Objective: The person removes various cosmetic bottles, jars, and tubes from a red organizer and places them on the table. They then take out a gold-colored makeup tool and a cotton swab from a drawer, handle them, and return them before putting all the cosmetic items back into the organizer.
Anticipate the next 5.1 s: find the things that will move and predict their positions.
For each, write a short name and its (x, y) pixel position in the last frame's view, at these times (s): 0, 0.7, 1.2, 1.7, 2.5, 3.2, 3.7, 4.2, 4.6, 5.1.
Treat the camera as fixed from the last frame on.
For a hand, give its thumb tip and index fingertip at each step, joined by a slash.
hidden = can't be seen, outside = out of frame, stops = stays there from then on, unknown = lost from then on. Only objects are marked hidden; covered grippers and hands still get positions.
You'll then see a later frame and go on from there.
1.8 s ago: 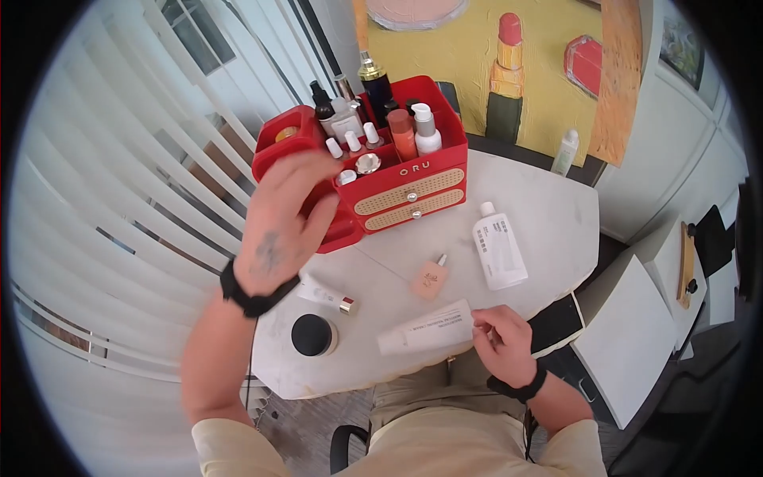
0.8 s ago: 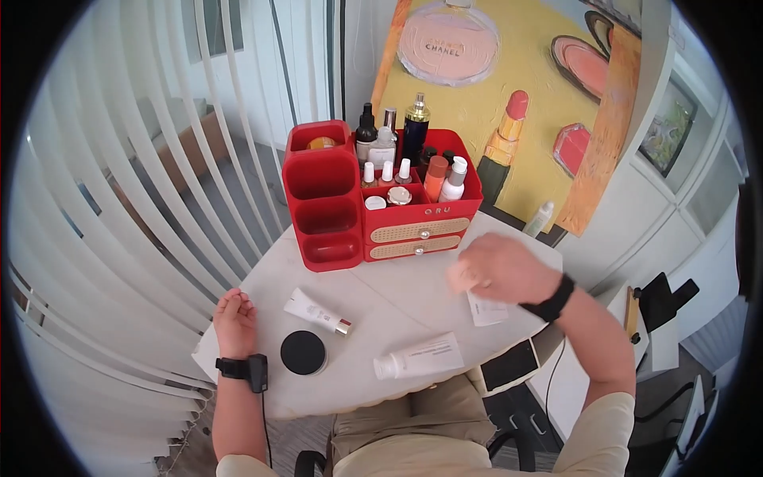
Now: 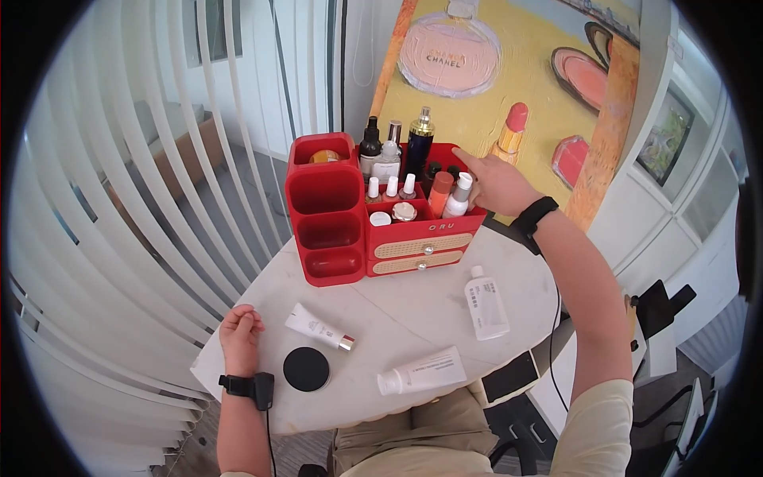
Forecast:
small white tube with gold cap: (318, 327) (318, 327) (318, 327) (342, 340) (391, 134) (414, 206) (414, 151) (415, 159) (416, 165) (412, 152)
left hand: (248, 314)/(251, 308) (257, 318)/(259, 308) (293, 343)/(299, 325) (347, 342)/(357, 337) (404, 113)/(392, 91) (434, 225)/(451, 195) (418, 143)/(429, 138) (415, 158)/(409, 157) (423, 152)/(439, 145) (263, 252)/(264, 240)
right hand: (480, 200)/(460, 153) (479, 339)/(473, 311) (444, 383)/(447, 352) (444, 377)/(455, 344) (447, 377)/(458, 345) (446, 377)/(457, 346) (448, 375)/(458, 345) (449, 376)/(458, 345) (448, 377)/(458, 346) (453, 381)/(458, 347)

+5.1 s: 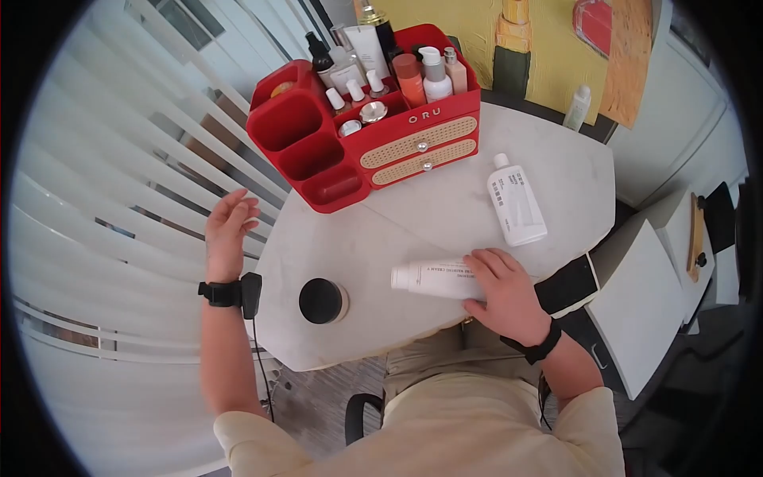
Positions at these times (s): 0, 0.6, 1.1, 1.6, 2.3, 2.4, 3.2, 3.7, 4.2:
large white tube: (439, 279) (455, 273) (457, 249) (416, 11) (399, 26) stops
flat white lotion bottle: (516, 203) (516, 203) (516, 203) (516, 203) (516, 203) (516, 203) (512, 201) (502, 17) (435, 12)
left hand: (245, 203)/(247, 191) (264, 240)/(269, 230) (272, 241)/(276, 232) stops
right hand: (472, 302)/(471, 260) (477, 293)/(482, 254) (502, 256)/(498, 243) outside outside outside (499, 198)/(515, 175) outside outside

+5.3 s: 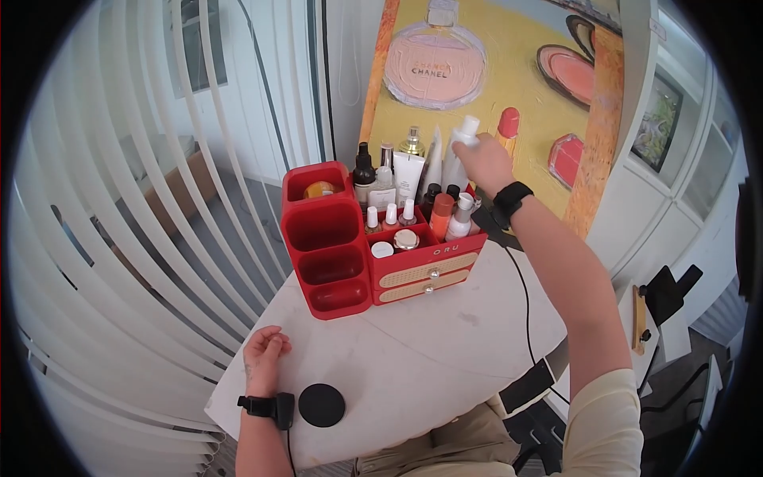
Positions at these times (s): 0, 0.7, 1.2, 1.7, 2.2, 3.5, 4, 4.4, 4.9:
round jar with black lid: (322, 404) (322, 404) (322, 404) (322, 404) (334, 405) (392, 360) (398, 351) (390, 356) (387, 351)
left hand: (277, 337)/(281, 330) (277, 339)/(280, 331) (276, 337)/(278, 330) (278, 349)/(279, 334) (360, 423)/(336, 380) (408, 386)/(391, 333) (404, 379)/(393, 326) (396, 383)/(386, 333) (393, 376)/(379, 328)
right hand: (456, 143)/(473, 148) (451, 153)/(468, 153) (502, 169)/(493, 176) (508, 252)/(493, 245) (497, 254)/(487, 248) (490, 256)/(482, 250) (492, 258)/(486, 250) (493, 256)/(488, 249) (501, 258)/(495, 262)

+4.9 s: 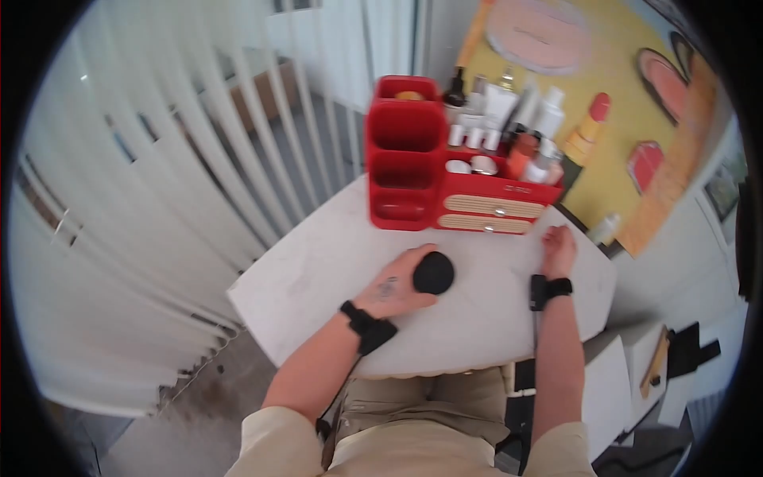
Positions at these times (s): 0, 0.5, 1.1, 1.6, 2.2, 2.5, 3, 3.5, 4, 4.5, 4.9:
round jar with black lid: (433, 273) (434, 273) (436, 275) (435, 287) (542, 222) (540, 228) (541, 226) hidden hidden hidden hidden
upper red drawer with woven front: (495, 207) (495, 207) (499, 236) (495, 252) (509, 253) (523, 255) (497, 249) (493, 210) stops
left hand: (431, 300)/(432, 246) (434, 301)/(437, 247) (436, 304)/(441, 248) (443, 317)/(444, 254) (551, 240)/(544, 199) (546, 248)/(542, 208) (447, 203)/(449, 183) (388, 232)/(393, 225) (392, 234)/(397, 226) (366, 229)/(362, 213) (375, 228)/(361, 202)
right hand: (564, 226)/(557, 228) (508, 219)/(503, 209) (512, 248)/(509, 235) (514, 267)/(509, 255) (514, 277)/(514, 258) (510, 278)/(511, 258) (510, 273)/(513, 256) (502, 227)/(504, 212) (538, 226)/(530, 224) (555, 219)/(552, 213) (546, 217)/(535, 213)

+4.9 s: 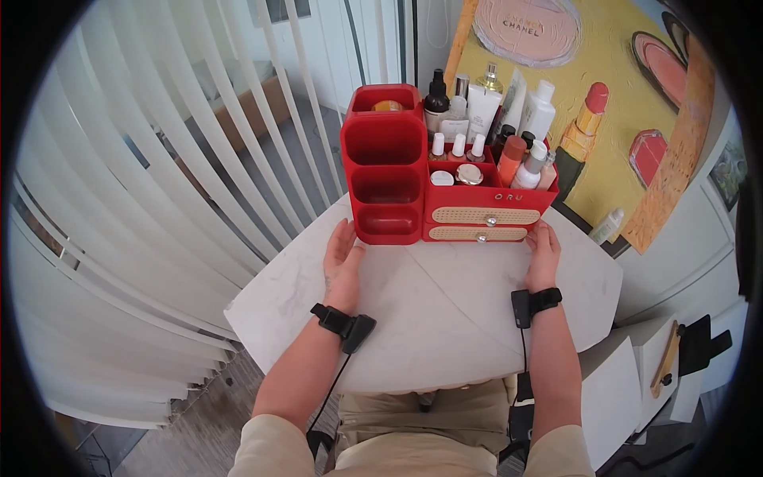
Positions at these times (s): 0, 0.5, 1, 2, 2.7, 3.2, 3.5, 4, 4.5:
left hand: (360, 247)/(346, 220) (362, 246)/(350, 221) (361, 249)/(352, 221) (364, 251)/(339, 218) (357, 249)/(327, 218) (366, 252)/(357, 220) (364, 251)/(345, 219) (366, 253)/(358, 219) (366, 253)/(359, 218)
right hand: (543, 223)/(532, 218) (543, 223)/(532, 220) (542, 223)/(531, 220) (538, 223)/(535, 215) (546, 225)/(547, 214) (545, 225)/(548, 214) (544, 225)/(548, 214) (545, 225)/(551, 214) (542, 223)/(539, 212)

